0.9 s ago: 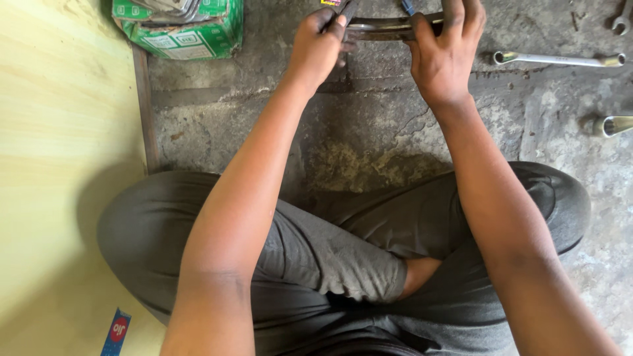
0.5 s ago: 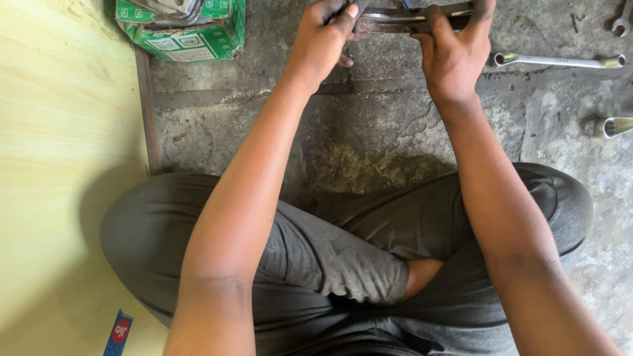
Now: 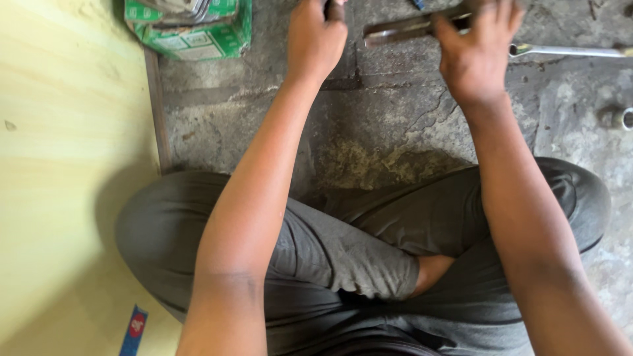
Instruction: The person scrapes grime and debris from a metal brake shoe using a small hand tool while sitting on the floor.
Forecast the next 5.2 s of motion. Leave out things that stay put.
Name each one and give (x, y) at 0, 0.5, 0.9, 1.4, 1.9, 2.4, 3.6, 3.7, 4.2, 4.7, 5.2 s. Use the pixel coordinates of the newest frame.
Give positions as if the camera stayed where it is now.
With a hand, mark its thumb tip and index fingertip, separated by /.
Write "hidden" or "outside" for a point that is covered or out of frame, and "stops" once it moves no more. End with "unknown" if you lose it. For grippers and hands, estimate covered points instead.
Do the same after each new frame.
dark metal brake shoe: (423, 26) (422, 37) (418, 36) (417, 36) (381, 39) (385, 34) (390, 59) (392, 53) (386, 56) (387, 65) (386, 61)
small dark scraping tool: (330, 8) (331, 12) (331, 15) (337, 11) hidden hidden (368, 30) (384, 27) (433, 51) (426, 45) (420, 45)
left hand: outside/(337, 2) (334, 4)/(329, 5) (336, 10)/(333, 6) (337, 12)/(334, 7) (333, 4)/(345, 14) (341, 9)/(351, 30) (366, 39)/(364, 35) (385, 39)/(381, 28) (374, 105)/(362, 64) (376, 96)/(362, 87) (374, 96)/(359, 89)
right hand: (448, 28)/(437, 23) (447, 46)/(436, 48) (442, 47)/(434, 47) (435, 46)/(436, 43) (389, 45)/(406, 21) (410, 21)/(417, 2) (408, 26)/(417, 5) (404, 24)/(402, 20) (422, 53)/(427, 58) (404, 59)/(413, 53) (400, 62)/(412, 55)

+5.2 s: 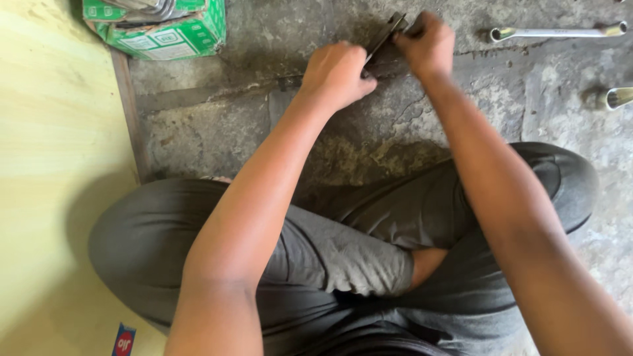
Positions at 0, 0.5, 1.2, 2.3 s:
small dark scraping tool: (413, 29) (433, 24) (400, 48) hidden
right hand: (393, 47)/(405, 40) (412, 33)/(425, 30) (390, 50)/(394, 44) (394, 54)/(392, 45)

